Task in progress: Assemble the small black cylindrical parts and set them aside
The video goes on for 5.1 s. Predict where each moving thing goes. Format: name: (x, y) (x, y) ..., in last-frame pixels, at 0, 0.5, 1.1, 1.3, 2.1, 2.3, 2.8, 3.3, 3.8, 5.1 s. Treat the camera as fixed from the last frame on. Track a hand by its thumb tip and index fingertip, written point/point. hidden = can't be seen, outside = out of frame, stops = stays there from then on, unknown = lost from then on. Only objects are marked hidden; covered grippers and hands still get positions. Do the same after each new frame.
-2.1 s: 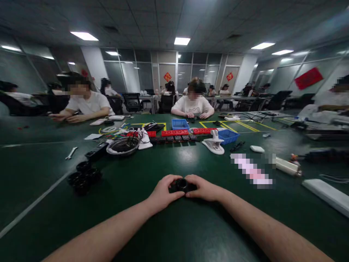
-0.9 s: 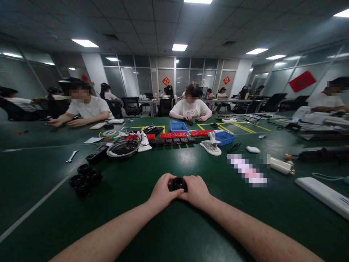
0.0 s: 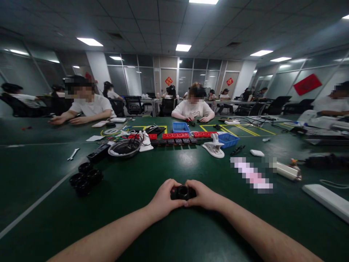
black cylindrical pipe fitting: (183, 193) (181, 190) (182, 190) (182, 190) (182, 188) (181, 189) (180, 189) (178, 187) stops
left hand: (186, 204)/(182, 190) (182, 196)/(181, 185) (183, 198)/(185, 185) (183, 198)/(185, 185) (183, 195)/(181, 184) (182, 196)/(183, 183) (181, 196)/(182, 183) (182, 195)/(177, 184) (181, 193)/(180, 181) (181, 194)/(179, 182)
right hand: (185, 207)/(187, 194) (181, 206)/(180, 177) (187, 202)/(182, 192) (186, 202)/(183, 192) (178, 203)/(181, 182) (185, 204)/(178, 185) (185, 200)/(181, 191) (178, 198)/(185, 190) (183, 199)/(177, 185) (183, 206)/(177, 183)

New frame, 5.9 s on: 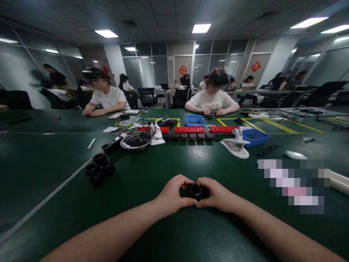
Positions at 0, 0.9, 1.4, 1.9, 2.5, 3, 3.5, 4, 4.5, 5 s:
right hand: (196, 207)/(199, 194) (198, 203)/(193, 191) (193, 205)/(199, 192) (195, 208)/(191, 189) (198, 204)/(197, 193) (189, 209)/(196, 188) (199, 205)/(192, 193) (196, 207)/(199, 194) (192, 209)/(191, 181) (200, 203)/(194, 193)

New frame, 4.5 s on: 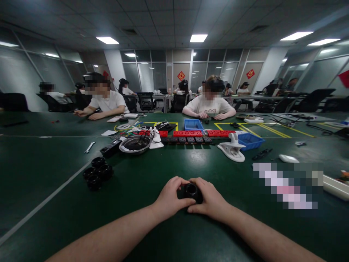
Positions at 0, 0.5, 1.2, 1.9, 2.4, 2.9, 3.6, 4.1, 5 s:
left hand: (194, 202)/(190, 187) (194, 204)/(195, 187) (194, 203)/(187, 190) (196, 206)/(197, 188) (194, 204)/(191, 189) (193, 201)/(194, 183) (197, 209)/(192, 192) (194, 203)/(189, 188) (196, 208)/(192, 191)
right hand: (190, 212)/(189, 185) (197, 205)/(191, 196) (187, 204)/(197, 197) (196, 209)/(191, 195) (191, 206)/(197, 195) (198, 207)/(189, 190) (195, 210)/(197, 197) (189, 214)/(189, 188) (193, 210)/(196, 196)

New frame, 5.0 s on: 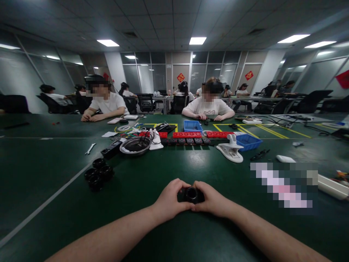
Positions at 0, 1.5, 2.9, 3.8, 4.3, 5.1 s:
right hand: (192, 210)/(195, 196) (191, 210)/(195, 195) (196, 210)/(193, 196) (198, 207)/(188, 193) (193, 213)/(194, 195) (196, 206)/(189, 194)

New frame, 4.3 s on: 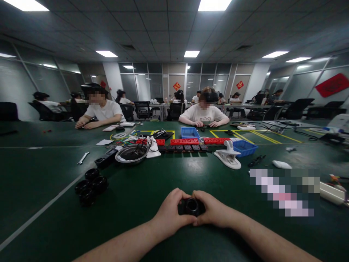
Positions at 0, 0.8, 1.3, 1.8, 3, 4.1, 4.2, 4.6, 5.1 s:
right hand: (194, 227)/(194, 207) (197, 219)/(189, 206) (195, 223)/(194, 207) (190, 229)/(188, 201) (191, 231)/(191, 202) (192, 222)/(196, 208) (189, 219)/(196, 207) (196, 223)/(189, 206) (197, 222)/(191, 207)

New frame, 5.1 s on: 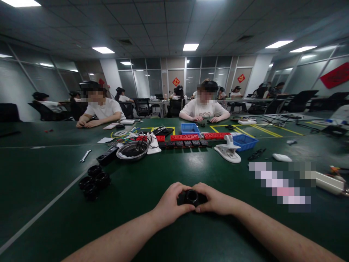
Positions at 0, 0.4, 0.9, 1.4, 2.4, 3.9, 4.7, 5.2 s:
right hand: (196, 213)/(191, 199) (189, 212)/(195, 199) (199, 216)/(189, 200) (197, 218)/(192, 200) (199, 213)/(190, 201) (199, 211)/(190, 198) (196, 220)/(187, 188) (198, 212)/(190, 199)

